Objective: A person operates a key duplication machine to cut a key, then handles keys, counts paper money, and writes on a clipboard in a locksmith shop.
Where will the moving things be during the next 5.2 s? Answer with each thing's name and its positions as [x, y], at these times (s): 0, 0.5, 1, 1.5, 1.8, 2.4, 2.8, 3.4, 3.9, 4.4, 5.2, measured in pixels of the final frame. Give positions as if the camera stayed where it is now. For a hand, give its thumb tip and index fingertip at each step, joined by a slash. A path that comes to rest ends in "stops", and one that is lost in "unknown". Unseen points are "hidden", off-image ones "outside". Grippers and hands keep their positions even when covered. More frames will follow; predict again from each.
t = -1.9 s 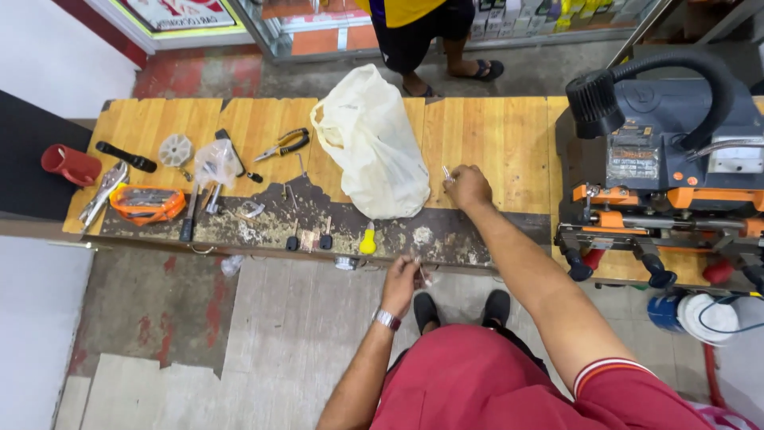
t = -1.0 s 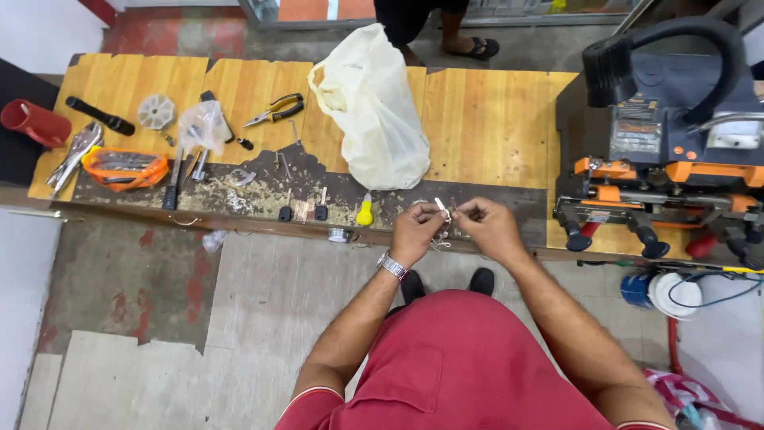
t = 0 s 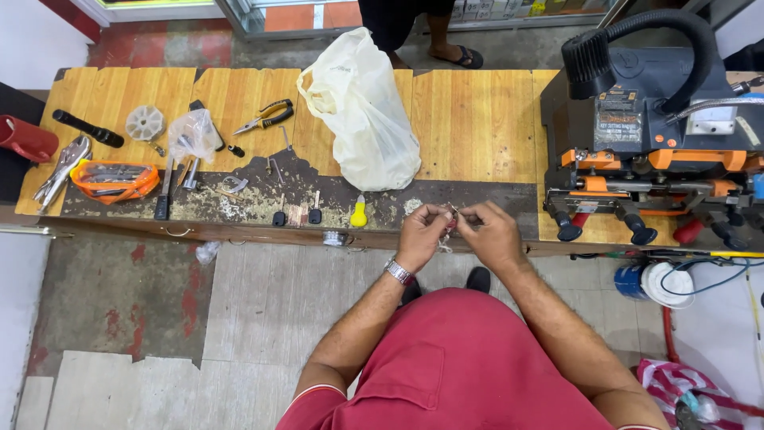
key on a white string: [449, 217] [435, 221] [435, 221] [439, 242] [436, 256] [440, 251] [446, 247] [453, 247] [450, 232] [455, 239] [449, 249]
single silver key: [455, 211] [439, 215] [440, 213] [444, 235] [445, 245] [447, 242] [454, 241] [460, 240] [457, 225] [461, 231] [461, 236]
left hand: [451, 215]/[451, 213] [433, 208]/[434, 207] [435, 215]/[435, 211] [438, 224]/[442, 221] [439, 235]/[450, 233] [444, 233]/[454, 231] [448, 233]/[458, 229] [452, 230]/[464, 229] [453, 216]/[457, 214] [457, 224]/[464, 226] [454, 226]/[464, 223]
right hand: [460, 216]/[463, 212] [444, 223]/[443, 209] [437, 232]/[441, 202] [438, 249]/[443, 216] [440, 258]/[444, 224] [445, 253]/[448, 218] [450, 252]/[454, 221] [456, 247]/[463, 219] [457, 235]/[464, 208] [451, 247]/[462, 210] [457, 247]/[465, 213]

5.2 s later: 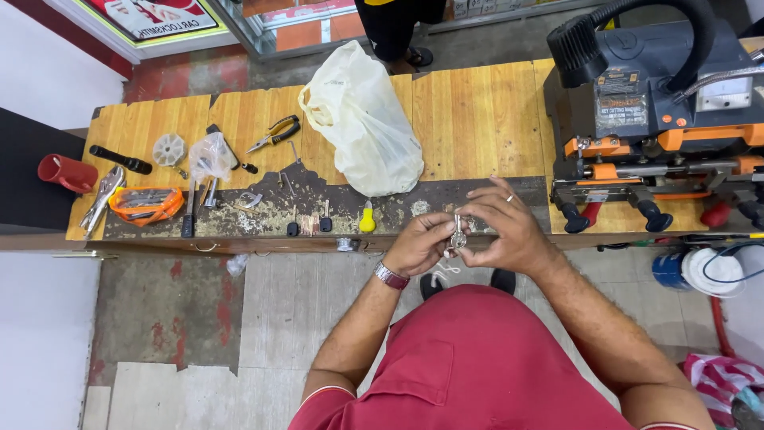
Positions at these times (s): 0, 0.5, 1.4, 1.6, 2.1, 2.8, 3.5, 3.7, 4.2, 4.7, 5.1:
left hand: [454, 225]/[464, 220] [454, 229]/[465, 228] [452, 228]/[463, 229] [452, 222]/[462, 221] [453, 228]/[458, 227] [461, 234]/[469, 235] [458, 239]/[469, 244] [457, 239]/[468, 244] [443, 225]/[468, 228] [447, 228]/[464, 226] [452, 232]/[464, 234]
right hand: [456, 244]/[460, 211] [458, 253]/[459, 220] [453, 253]/[457, 217] [455, 247]/[458, 212] [456, 244]/[454, 210] [464, 249]/[462, 216] [458, 263]/[462, 216] [456, 263]/[459, 227] [459, 252]/[464, 220] [456, 249]/[461, 220] [452, 254]/[456, 222]

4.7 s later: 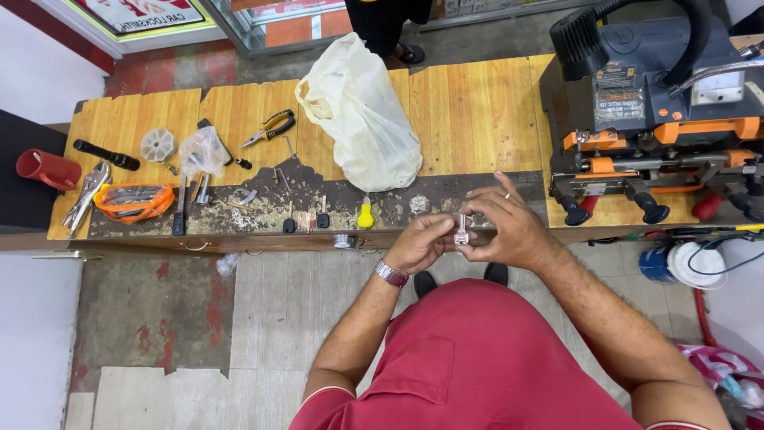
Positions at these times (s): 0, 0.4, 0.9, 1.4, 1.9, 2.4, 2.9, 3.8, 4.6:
single silver key: [462, 233] [461, 234] [465, 231] [461, 231] [468, 226] [463, 235] [466, 232] [478, 222] [476, 232]
left hand: [450, 221]/[467, 219] [456, 225]/[467, 227] [457, 223]/[469, 224] [459, 228]/[469, 226] [471, 219]/[476, 223] [464, 227]/[477, 230] [463, 229]/[474, 231] [463, 223]/[469, 211] [468, 219]/[466, 213]

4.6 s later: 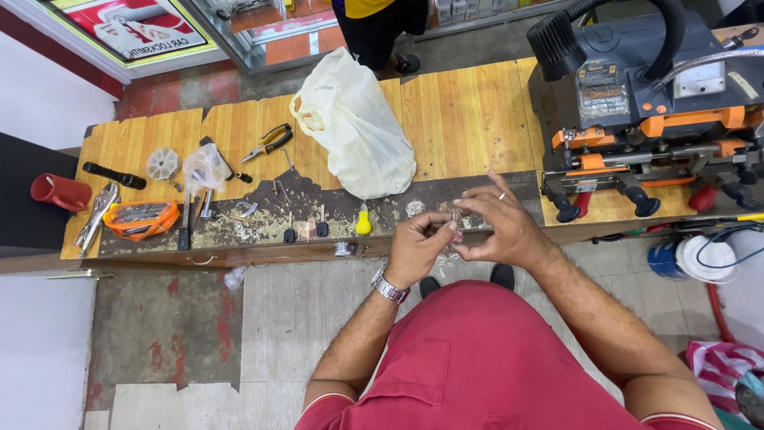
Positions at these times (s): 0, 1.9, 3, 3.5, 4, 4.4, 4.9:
key on a white string: [452, 241] [448, 165] [441, 150] [435, 147] stops
single silver key: [457, 233] hidden [456, 119] stops
left hand: [457, 222]/[455, 216] [451, 107]/[443, 113] [440, 122]/[437, 117] [474, 144]/[467, 130] [421, 215]/[422, 216] [410, 217]/[412, 219] [405, 216]/[410, 218]

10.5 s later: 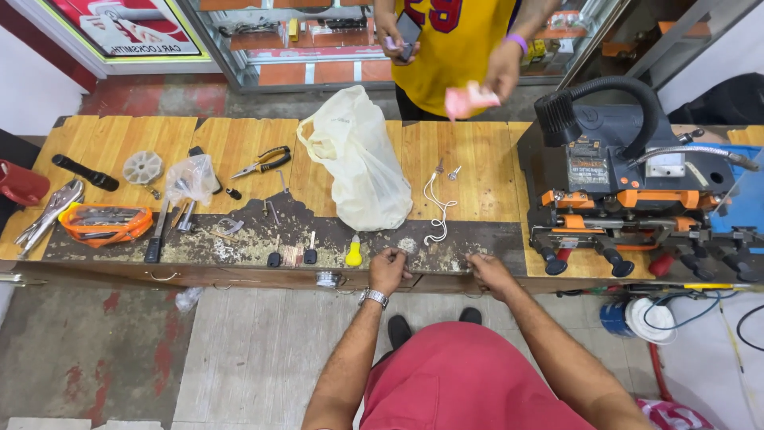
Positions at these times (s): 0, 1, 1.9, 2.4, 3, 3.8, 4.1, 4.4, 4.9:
red-pink banknote: [470, 100] [513, 247] outside outside hidden hidden hidden hidden outside
left hand: [404, 254]/[407, 257] [431, 284]/[429, 283] outside outside outside outside outside outside unknown
right hand: [468, 257]/[469, 268] [464, 266]/[466, 265] outside outside outside outside outside outside outside

